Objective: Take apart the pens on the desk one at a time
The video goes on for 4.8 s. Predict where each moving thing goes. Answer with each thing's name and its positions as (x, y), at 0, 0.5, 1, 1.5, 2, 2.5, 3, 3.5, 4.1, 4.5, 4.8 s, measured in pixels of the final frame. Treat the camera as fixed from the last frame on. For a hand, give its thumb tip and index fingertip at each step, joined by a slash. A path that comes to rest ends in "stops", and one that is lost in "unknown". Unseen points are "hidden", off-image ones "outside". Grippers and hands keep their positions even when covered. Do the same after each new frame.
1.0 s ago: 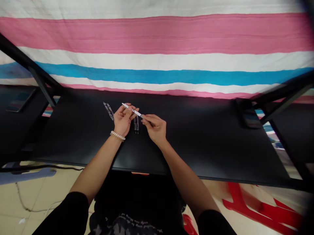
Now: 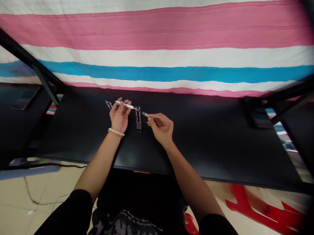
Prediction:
white pen: (134, 108) (132, 107) (139, 111) (137, 111) (137, 111) (124, 115) (97, 114) (111, 113) stops
clear black gel pen: (140, 119) (140, 119) (140, 119) (140, 119) (140, 119) (140, 119) (140, 119) (142, 119) (140, 117) (138, 114) (137, 113)
left hand: (123, 101)/(121, 99) (121, 101)/(120, 100) (133, 104)/(132, 102) (131, 103)/(129, 102) (132, 104)/(130, 102) (110, 98)/(121, 102) (75, 102)/(90, 100) (103, 100)/(101, 102) (135, 108)/(134, 106) (134, 106)/(132, 106) (133, 106)/(131, 106)
right hand: (148, 118)/(147, 116) (151, 117)/(150, 116) (146, 118)/(147, 117) (144, 119)/(145, 115) (146, 117)/(145, 121) (147, 116)/(144, 126) (141, 122)/(141, 121) (141, 128)/(142, 129) (141, 125)/(142, 122) (142, 121)/(141, 116) (142, 120)/(143, 117)

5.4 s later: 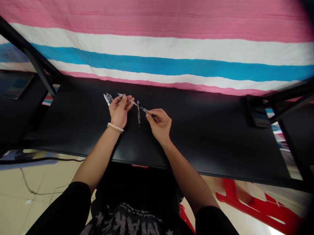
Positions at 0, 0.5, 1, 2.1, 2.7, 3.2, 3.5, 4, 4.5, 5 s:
clear black gel pen: (136, 104) (140, 106) (138, 105) (109, 109) (107, 107) stops
clear black gel pen: (139, 114) (139, 114) (139, 114) (139, 114) (140, 113) (140, 110) (140, 109) (139, 107) (139, 107) (135, 107)
left hand: (127, 95)/(125, 97) (135, 98)/(133, 98) (134, 97)/(132, 98) (93, 89)/(101, 95) unknown
right hand: (147, 113)/(146, 113) (146, 113)/(149, 108) (147, 112)/(145, 115) (147, 113)/(144, 120) (137, 123)/(138, 124) (143, 116)/(142, 114) (143, 115)/(139, 114) (143, 115)/(143, 111) (142, 115)/(143, 111) (144, 115)/(144, 114)

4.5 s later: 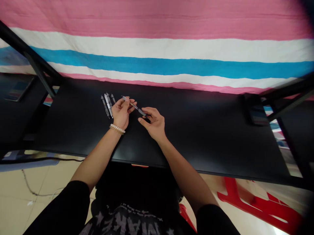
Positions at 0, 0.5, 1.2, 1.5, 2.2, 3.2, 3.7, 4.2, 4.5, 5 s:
white pen: (108, 106) (108, 106) (108, 106) (108, 106) (108, 106) (108, 106) (108, 106) (108, 106) (108, 105) (117, 98)
clear black gel pen: (135, 107) (132, 107) (137, 108) (137, 108) (136, 107) (134, 107) (108, 112) (98, 109) hidden hidden
clear black gel pen: (113, 99) (113, 99) (113, 99) (113, 99) (113, 99) (113, 99) (113, 99) (113, 99) (113, 99) (124, 105)
left hand: (129, 96)/(129, 98) (121, 94)/(121, 96) (130, 97)/(130, 98) (133, 98)/(129, 93) (130, 97)/(124, 92) (132, 96)/(130, 96) (92, 94)/(100, 96) (92, 95)/(86, 92) (112, 102)/(104, 92) (125, 103)/(124, 97)
right hand: (140, 115)/(141, 110) (142, 114)/(141, 113) (141, 116)/(142, 113) (141, 115)/(142, 114) (142, 114)/(143, 113) (140, 115)/(138, 122) (142, 113)/(139, 119) (138, 116)/(138, 122) (136, 118)/(137, 124) (137, 120)/(137, 125)

